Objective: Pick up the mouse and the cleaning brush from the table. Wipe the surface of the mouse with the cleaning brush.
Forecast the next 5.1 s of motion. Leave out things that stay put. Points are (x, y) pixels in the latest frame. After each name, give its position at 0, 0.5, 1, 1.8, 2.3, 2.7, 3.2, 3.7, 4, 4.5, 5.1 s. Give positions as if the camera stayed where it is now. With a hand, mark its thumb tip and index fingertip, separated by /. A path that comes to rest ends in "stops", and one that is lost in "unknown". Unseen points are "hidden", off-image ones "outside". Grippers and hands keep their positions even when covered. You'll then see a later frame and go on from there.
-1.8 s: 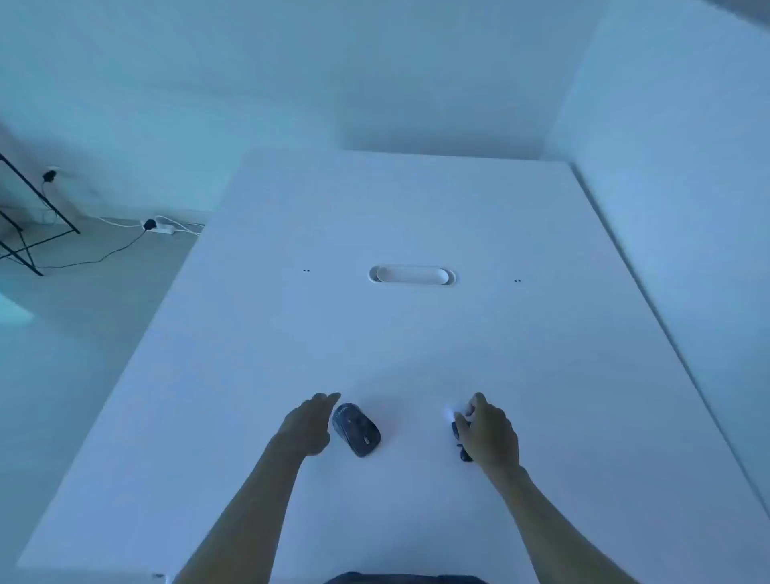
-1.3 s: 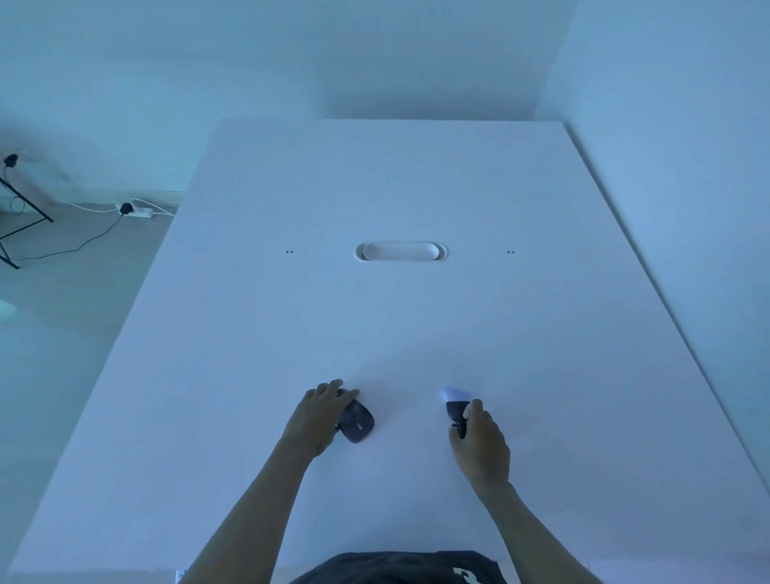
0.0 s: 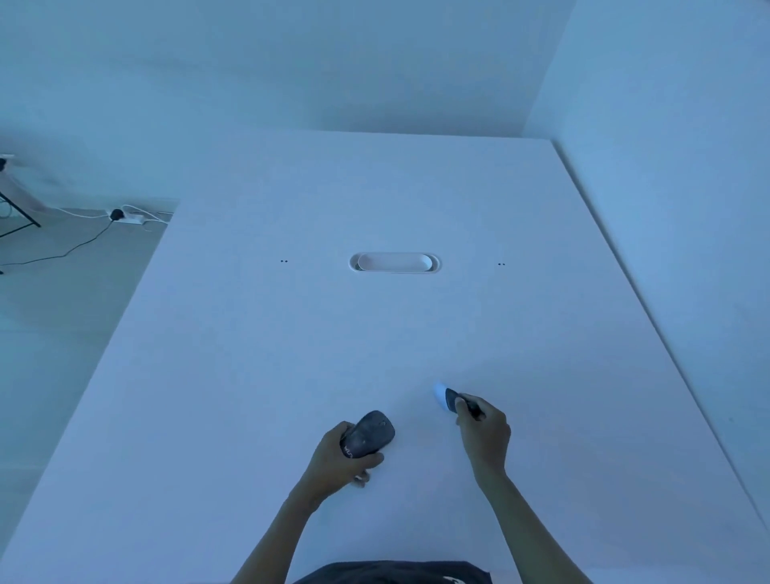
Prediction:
dark gray computer mouse: (368, 435) (390, 396) (368, 394) (371, 383) (372, 385) (371, 392) (373, 391) (372, 392) (368, 389) (368, 391) (365, 395)
black cleaning brush with white bristles: (454, 400) (465, 396) (458, 363) (429, 356) (424, 366) (417, 361) (416, 358) (413, 355) (409, 360) (406, 364) (399, 371)
left hand: (381, 462)/(365, 448) (371, 380)/(408, 390) (356, 383)/(385, 392) (347, 373)/(378, 383) (350, 380)/(374, 391) (344, 382)/(373, 396) (347, 380)/(375, 394) (340, 381)/(377, 384) (340, 379)/(376, 385) (343, 382)/(378, 392) (343, 383)/(379, 394)
right hand: (462, 405)/(452, 402) (475, 398)/(465, 400) (472, 354)/(465, 370) (439, 344)/(439, 361) (431, 352)/(431, 370) (430, 349)/(426, 366) (427, 345)/(427, 365) (425, 340)/(424, 360) (423, 346)/(420, 363) (418, 349)/(419, 367) (411, 351)/(412, 370)

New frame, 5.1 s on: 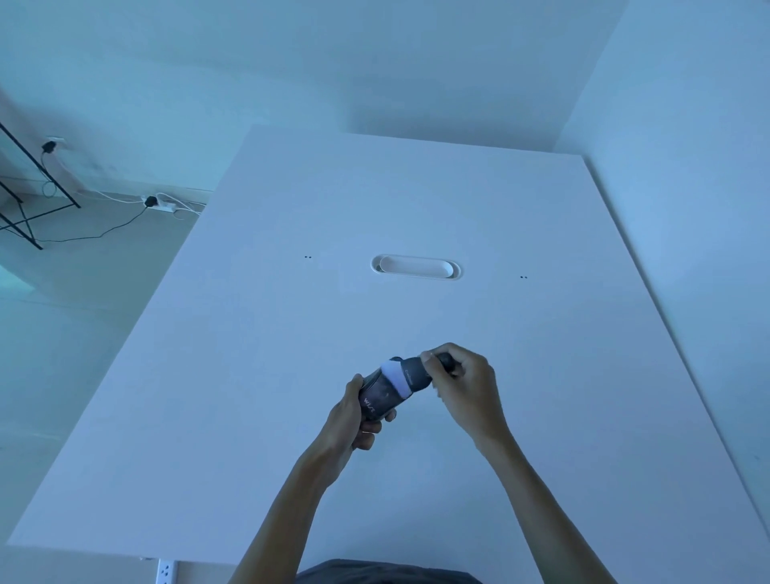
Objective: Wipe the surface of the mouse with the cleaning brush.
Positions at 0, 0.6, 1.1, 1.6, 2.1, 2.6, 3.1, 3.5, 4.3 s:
dark gray computer mouse: (380, 393) (386, 387) (389, 382) (388, 383) (385, 383) (383, 374) stops
black cleaning brush with white bristles: (416, 372) (429, 364) (424, 363) (420, 365) (419, 362) (433, 349) (430, 350) (430, 351) (425, 347)
left hand: (359, 380)/(393, 394) (360, 374)/(384, 398) (370, 373)/(377, 390) (369, 376)/(375, 392) (364, 372)/(374, 395) (356, 368)/(385, 379) (353, 367)/(387, 382) (355, 371)/(382, 393) (356, 376)/(376, 398)
right hand: (429, 354)/(429, 372) (437, 349)/(436, 364) (435, 346)/(440, 367) (430, 346)/(438, 368) (435, 343)/(432, 364) (449, 336)/(443, 356) (448, 336)/(443, 353) (442, 338)/(442, 355) (436, 334)/(434, 348)

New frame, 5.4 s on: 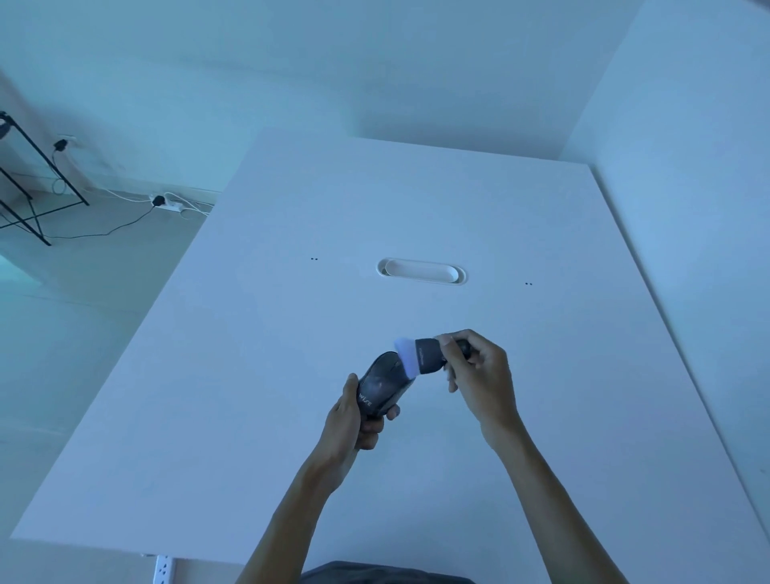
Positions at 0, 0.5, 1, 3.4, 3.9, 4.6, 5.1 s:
dark gray computer mouse: (384, 384) (378, 381) (381, 378) (435, 397) (433, 409) (421, 401) (424, 393)
black cleaning brush with white bristles: (430, 354) (438, 352) (434, 357) (495, 367) (486, 397) (477, 387) (481, 381)
left hand: (353, 377)/(392, 391) (367, 397)/(385, 390) (370, 395)/(391, 389) (412, 384)/(426, 383) (429, 404)/(437, 406) (411, 402)/(416, 401) (415, 399)/(416, 392)
right hand: (444, 338)/(440, 354) (452, 346)/(445, 351) (445, 358)/(438, 353) (506, 368)/(496, 362) (499, 389)/(492, 392) (490, 382)/(482, 386) (492, 372)/(486, 379)

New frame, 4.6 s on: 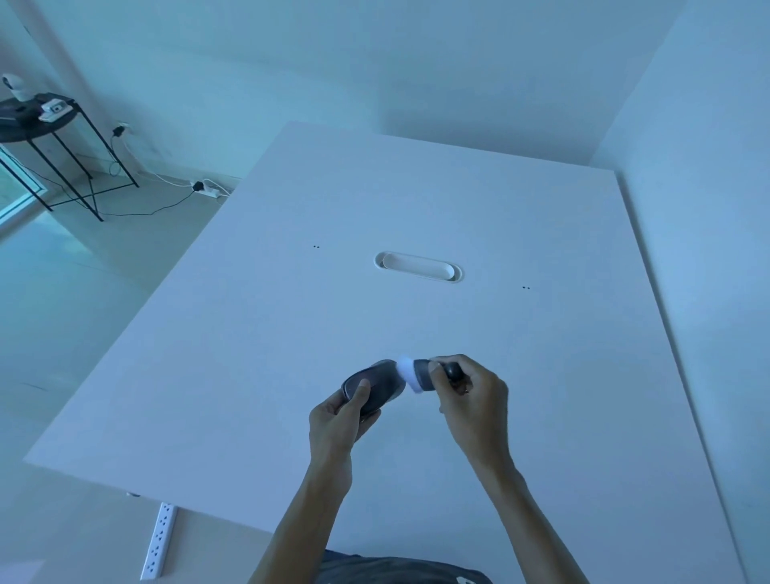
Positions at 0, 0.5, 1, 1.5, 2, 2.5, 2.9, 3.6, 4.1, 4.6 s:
dark gray computer mouse: (375, 384) (379, 376) (374, 371) (364, 373) (357, 372) (360, 374) (359, 373) (367, 391) (372, 385) (378, 384)
black cleaning brush with white bristles: (425, 374) (434, 370) (423, 364) (409, 361) (397, 365) (408, 359) (412, 363) (412, 373) (424, 372) (432, 381)
left hand: (365, 384)/(372, 384) (369, 380)/(372, 375) (369, 377)/(371, 368) (350, 374)/(362, 371) (344, 371)/(360, 375) (352, 381)/(356, 367) (352, 388)/(357, 368) (361, 403)/(364, 386) (367, 396)/(371, 379) (368, 391)/(374, 376)
right hand: (439, 371)/(429, 374) (446, 363)/(438, 369) (435, 354)/(429, 365) (426, 351)/(418, 361) (416, 355)/(408, 366) (427, 350)/(419, 362) (421, 358)/(414, 367) (425, 378)/(417, 375) (436, 373)/(430, 371) (444, 381)/(437, 380)

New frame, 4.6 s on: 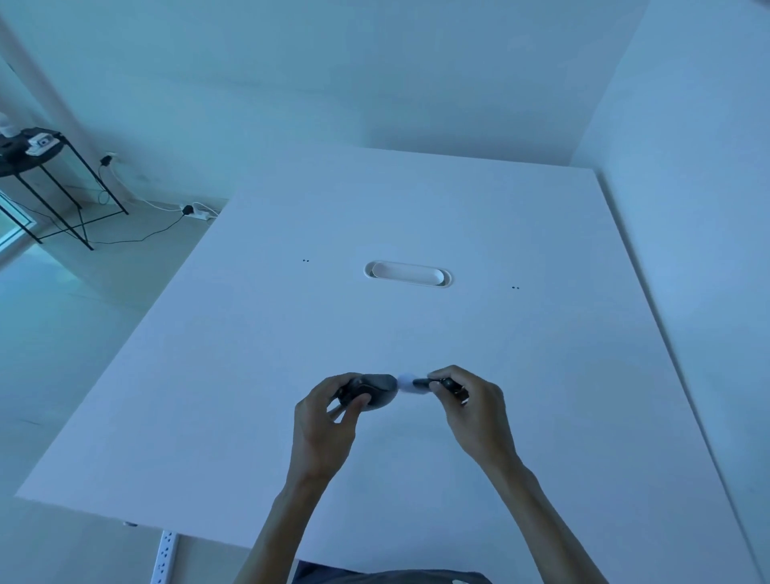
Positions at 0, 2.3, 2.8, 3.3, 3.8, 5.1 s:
dark gray computer mouse: (371, 390) (372, 373) (372, 370) (372, 367) (369, 369) (368, 355)
black cleaning brush with white bristles: (425, 384) (425, 363) (418, 361) (412, 360) (407, 357) (412, 339)
left hand: (362, 398)/(366, 383) (360, 378)/(374, 389) unknown
right hand: (436, 383)/(429, 382) (439, 352)/(436, 369) unknown

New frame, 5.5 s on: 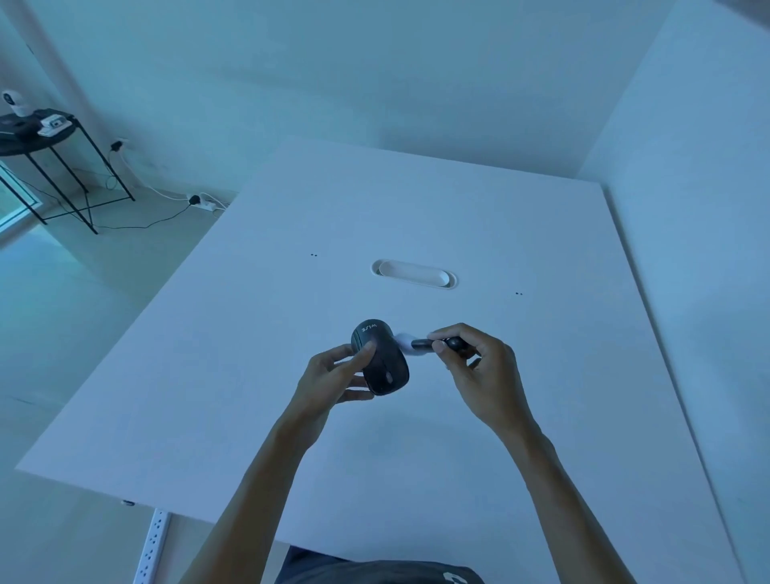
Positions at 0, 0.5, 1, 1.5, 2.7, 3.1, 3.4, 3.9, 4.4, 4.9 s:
dark gray computer mouse: (381, 356) (384, 367) (369, 354) (367, 358) (364, 358) (361, 360) (363, 361) (367, 364) (370, 362) (375, 364)
black cleaning brush with white bristles: (426, 344) (413, 349) (415, 378) (408, 350) hidden (420, 371) (423, 372) stops
left hand: (375, 343)/(383, 356) (372, 346)/(387, 364) (355, 342)/(362, 360) (353, 346)/(362, 362) (345, 347)/(349, 357) (347, 351)/(350, 368) unknown
right hand: (439, 343)/(431, 344) (426, 349)/(419, 351) (422, 380)/(413, 378) (420, 356)/(412, 355) unknown

